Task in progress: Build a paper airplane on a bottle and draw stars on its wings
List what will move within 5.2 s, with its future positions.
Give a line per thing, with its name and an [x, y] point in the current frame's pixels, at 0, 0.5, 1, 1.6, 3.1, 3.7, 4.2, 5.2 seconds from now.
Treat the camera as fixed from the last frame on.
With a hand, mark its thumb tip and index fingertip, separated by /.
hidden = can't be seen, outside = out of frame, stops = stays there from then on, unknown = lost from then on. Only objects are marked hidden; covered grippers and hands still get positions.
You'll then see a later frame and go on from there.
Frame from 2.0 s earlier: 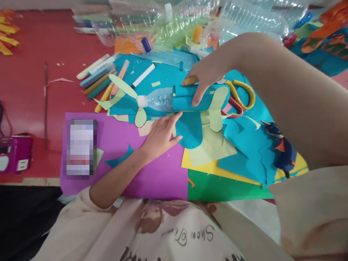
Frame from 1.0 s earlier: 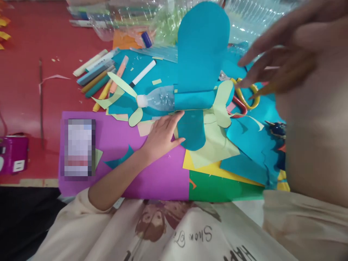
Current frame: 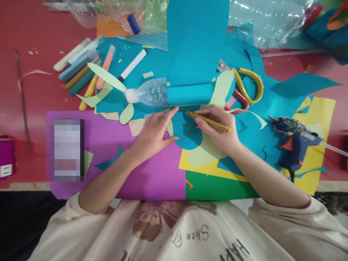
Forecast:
mustard-yellow marker: [209, 122] [207, 121] [207, 125] [206, 131] [213, 126] [207, 121] [209, 120] [217, 130]
right hand: [193, 119]/[194, 117] [193, 117]/[193, 117] [193, 122]/[192, 125] [191, 129]/[192, 135] [197, 122]/[196, 122] [194, 118]/[192, 115] [194, 117]/[192, 114] [204, 129]/[204, 131]

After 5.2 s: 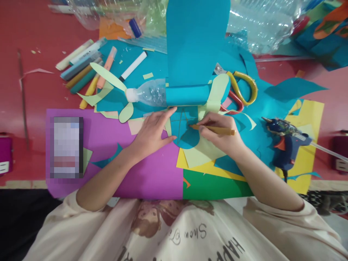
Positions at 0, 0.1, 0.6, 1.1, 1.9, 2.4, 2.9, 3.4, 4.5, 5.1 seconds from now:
mustard-yellow marker: [213, 130] [214, 130] [218, 131] [222, 131] [193, 130] [197, 132] [207, 136] [214, 137] [224, 131] [213, 123]
right hand: [201, 128]/[201, 131] [202, 129]/[203, 132] [205, 133]/[209, 139] [208, 133]/[211, 140] [183, 130]/[182, 127] [186, 132]/[185, 133] [195, 133]/[200, 139] [202, 136]/[212, 142] [216, 117]/[206, 134] [216, 117]/[196, 119]

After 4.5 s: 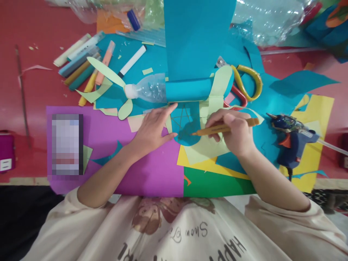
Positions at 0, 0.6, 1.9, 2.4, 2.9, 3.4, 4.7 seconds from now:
mustard-yellow marker: [226, 128] [215, 120] [203, 133] [204, 138] [218, 127] [208, 114] [209, 115]
right hand: [218, 113]/[207, 131] [218, 113]/[197, 115] [189, 132]/[190, 134] [190, 137]/[192, 142] [205, 120]/[200, 125] [197, 111]/[192, 109] [199, 109]/[193, 112]

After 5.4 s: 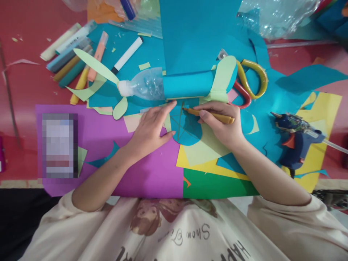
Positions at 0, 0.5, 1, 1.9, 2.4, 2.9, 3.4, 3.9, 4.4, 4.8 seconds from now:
right hand: [198, 110]/[191, 112] [200, 109]/[193, 113] [199, 107]/[193, 108] [201, 108]/[195, 115] [200, 108]/[193, 110] [202, 111]/[195, 116] [201, 108]/[195, 111] [205, 111]/[198, 116] [199, 111]/[194, 115] [201, 112]/[195, 115]

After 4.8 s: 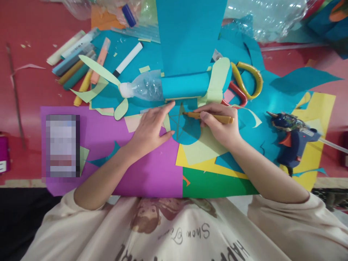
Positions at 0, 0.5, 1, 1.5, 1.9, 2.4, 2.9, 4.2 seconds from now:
mustard-yellow marker: [209, 117] [211, 116] [212, 121] [204, 130] [203, 131] [207, 129] [216, 120] [205, 131]
right hand: [199, 112]/[194, 115] [204, 111]/[197, 116] [202, 116]/[195, 118] [188, 129]/[187, 130] [188, 130]/[187, 133] [190, 126]/[192, 131] [210, 113]/[195, 108] [190, 129]/[191, 129]

